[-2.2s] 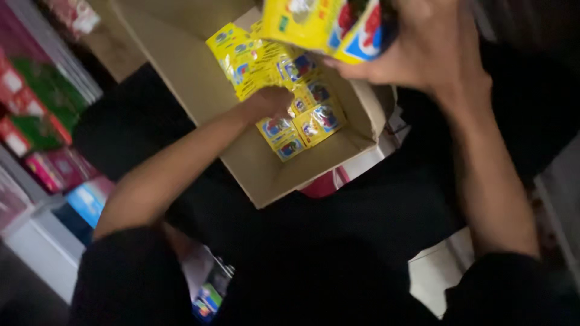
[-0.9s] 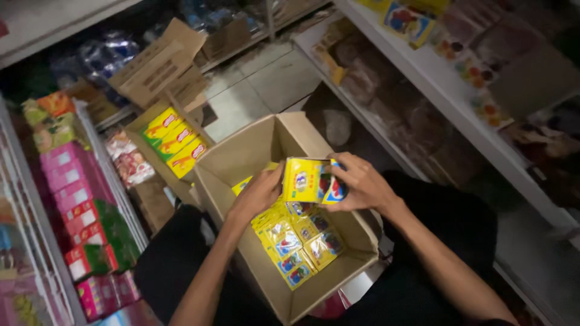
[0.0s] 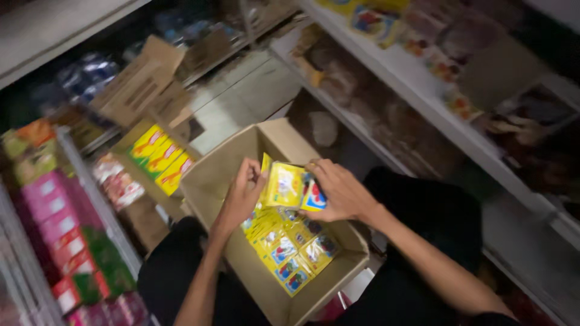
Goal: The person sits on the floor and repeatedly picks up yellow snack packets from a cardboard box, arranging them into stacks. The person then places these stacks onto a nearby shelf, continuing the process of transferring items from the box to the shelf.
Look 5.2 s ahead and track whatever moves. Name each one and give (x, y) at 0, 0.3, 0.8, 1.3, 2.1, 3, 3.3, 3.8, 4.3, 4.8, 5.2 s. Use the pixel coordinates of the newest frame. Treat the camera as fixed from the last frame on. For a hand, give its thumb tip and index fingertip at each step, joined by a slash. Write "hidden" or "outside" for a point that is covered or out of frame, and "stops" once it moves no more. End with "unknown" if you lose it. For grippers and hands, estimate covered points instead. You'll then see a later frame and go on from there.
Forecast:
small yellow display carton: (299, 187) (309, 188) (311, 193) (301, 192) (320, 179) (302, 180) (304, 181) (311, 181) (306, 188) (304, 200) (309, 198)
yellow snack packet: (265, 172) (278, 168) (287, 180) (289, 193) (310, 174) (296, 178) (299, 180) (305, 178) (301, 185) (295, 199) hidden
yellow snack packet: hidden hidden hidden hidden hidden hidden hidden (271, 196) (267, 191) (270, 183) (269, 181)
left hand: (267, 174)/(261, 175) (299, 191)/(300, 184) (306, 205)/(307, 196) (278, 188)/(248, 160) (277, 173)/(283, 180) (287, 260)/(282, 255) (297, 251)/(295, 244) (274, 200)/(272, 203) (266, 200)/(267, 194) (283, 191)/(272, 196) (304, 197)/(297, 194)
right hand: (306, 216)/(307, 167) (308, 208)/(313, 165) (301, 215)/(309, 179) (305, 224)/(314, 189) (316, 204)/(339, 174) (304, 206)/(323, 175) (306, 208)/(324, 177) (310, 208)/(328, 174) (309, 212)/(323, 177) (307, 224)/(310, 189) (304, 223)/(308, 187)

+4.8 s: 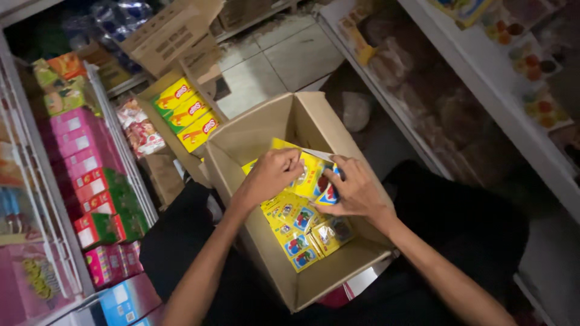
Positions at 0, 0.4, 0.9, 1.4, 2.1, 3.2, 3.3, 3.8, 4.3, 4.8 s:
small yellow display carton: (319, 179) (324, 179) (325, 173) (317, 172) (324, 171) (346, 148) (343, 148) (340, 148) (350, 158) (347, 175)
yellow snack packet: (288, 156) (288, 154) (302, 166) (307, 166) (305, 163) (346, 139) (344, 140) (340, 136) (346, 149) hidden
left hand: (300, 166)/(288, 169) (320, 177)/(313, 172) (323, 185)/(327, 172) (316, 164)/(299, 126) (322, 170)/(306, 140) (308, 217)/(298, 209) (308, 219)/(296, 211) (312, 195)/(315, 180) (306, 150)/(310, 151) (335, 188)/(333, 182)
right hand: (318, 203)/(328, 170) (314, 202)/(327, 167) (320, 200)/(327, 169) (316, 200)/(331, 164) (330, 203)/(339, 160) (346, 172)/(375, 140) (346, 173)/(375, 141) (344, 177)/(373, 142) (355, 185)/(376, 146) (331, 201)/(357, 161)

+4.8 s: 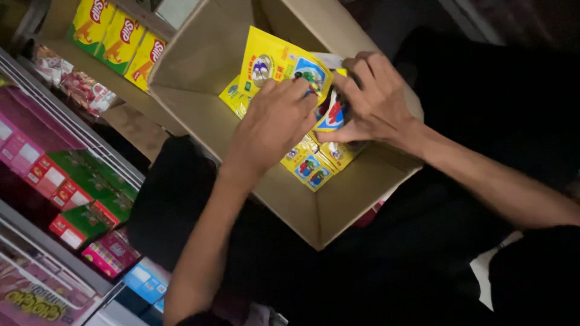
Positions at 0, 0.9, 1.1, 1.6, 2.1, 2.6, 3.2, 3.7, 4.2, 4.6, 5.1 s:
small yellow display carton: (328, 98) (370, 107) (441, 139) (537, 216) (492, 171) (488, 198) (518, 162) (489, 159) (493, 157) (494, 152) (481, 150)
yellow snack packet: (281, 71) (361, 101) (439, 132) (538, 206) (488, 167) (482, 194) (529, 160) (491, 161) (495, 161) (495, 154) (477, 146)
yellow snack packet: hidden hidden hidden hidden hidden hidden hidden hidden hidden (388, 147) (369, 155)
left hand: (314, 119)/(310, 111) (428, 233)/(431, 226) outside outside outside (358, 284)/(359, 238) (352, 145)/(348, 134) (364, 180)/(356, 178) (362, 166)/(352, 166) (377, 150)/(365, 145) (354, 158)/(353, 156)
right hand: (314, 135)/(336, 75) (365, 138)/(405, 97) (419, 185)/(493, 149) (496, 240)/outside (459, 209)/(539, 185) (480, 213)/(523, 172) (497, 214)/(555, 163) (471, 201)/(532, 159) (470, 198)/(535, 155) (471, 190)/(536, 151) (468, 183)/(525, 145)

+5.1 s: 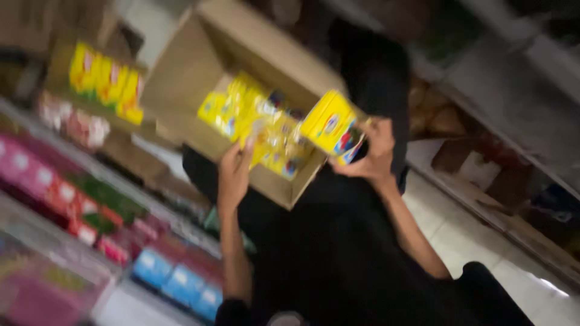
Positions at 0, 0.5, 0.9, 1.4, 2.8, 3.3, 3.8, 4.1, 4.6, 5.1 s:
small yellow display carton: (335, 129) (343, 132) (352, 134) (376, 147) (354, 135) (326, 157) (298, 158) (298, 169) (349, 154) (335, 149)
yellow snack packet: (333, 126) (340, 129) (350, 130) hidden hidden hidden hidden hidden hidden hidden
yellow snack packet: (263, 140) (283, 111) (264, 110) (358, 116) (340, 131) hidden hidden hidden (325, 145) (328, 151)
left hand: (249, 143)/(254, 142) (270, 116)/(269, 124) (251, 110)/(257, 105) (362, 156)/(363, 141) (353, 146)/(334, 101) (324, 172)/(326, 152) (281, 176)/(291, 159) (280, 163)/(291, 147) (328, 161)/(305, 123) (319, 146)/(320, 139)
right hand: (333, 154)/(359, 122) (336, 159)/(364, 128) (343, 162)/(374, 126) (351, 168)/(388, 140) (332, 164)/(365, 141) (315, 189)/(325, 141) (294, 209)/(290, 163) (307, 214)/(305, 146) (358, 198)/(394, 130) (354, 185)/(372, 136)

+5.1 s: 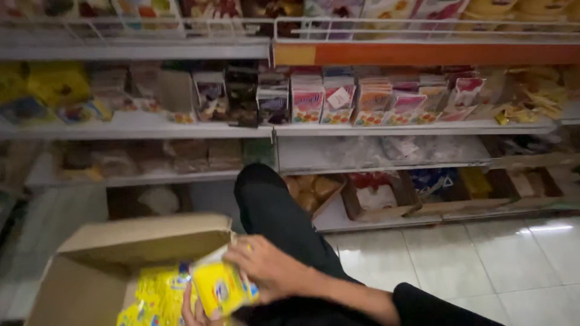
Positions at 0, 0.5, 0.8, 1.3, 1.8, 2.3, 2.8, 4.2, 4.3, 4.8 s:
small yellow display carton: (225, 283) (210, 225) (220, 217) (204, 240) (209, 238) (211, 229) (216, 229) (238, 226) (237, 227) (245, 228)
large open cardboard box: (136, 281) (154, 297) (128, 260) stops
yellow snack packet: (220, 289) (201, 232) (220, 218) (204, 240) (208, 240) (210, 231) (214, 229) (234, 225) (233, 227) hidden
yellow snack packet: hidden hidden hidden hidden hidden (195, 294) (185, 296) (184, 300) (208, 302) (219, 214)
left hand: (225, 288)/(215, 283) (203, 296)/(184, 301) (192, 312)/(179, 305) (224, 315)/(216, 306) (184, 306)/(185, 301) (188, 287)/(196, 286) (164, 279)/(164, 283) (191, 285)/(182, 276) (194, 281)/(187, 277) (212, 229)/(199, 214)
right hand: (248, 301)/(225, 254) (237, 250)/(225, 220) (232, 250)/(231, 212) (217, 258)/(223, 227) (225, 261)/(224, 228) (226, 252)/(223, 218) (224, 247)/(226, 212) (243, 249)/(247, 211) stops

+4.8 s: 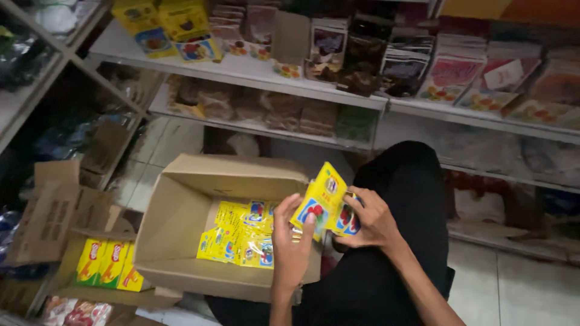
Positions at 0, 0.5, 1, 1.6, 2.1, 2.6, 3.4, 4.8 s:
small yellow display carton: (343, 214) (345, 203) (339, 200) (329, 188) (331, 183) (317, 185) (313, 184) (313, 177)
large open cardboard box: (227, 228) (227, 228) (227, 228) (227, 228) (227, 228) (265, 229) (282, 217) (282, 217)
yellow snack packet: (320, 201) (321, 200) (307, 197) (320, 187) (334, 186) (321, 188) (312, 184) (311, 175)
left hand: (311, 217)/(298, 198) (325, 211)/(321, 199) (317, 205)/(298, 197) (320, 200)/(299, 173) (322, 236)/(291, 216) (333, 291)/(331, 255) (312, 236)/(299, 239) (304, 232)/(300, 232)
right hand: (336, 234)/(346, 197) (335, 224)/(347, 186) (329, 218)/(351, 179) (324, 213)/(347, 176) (325, 208)/(350, 175) (316, 212)/(334, 174) (315, 208)/(324, 178) (314, 203)/(322, 174)

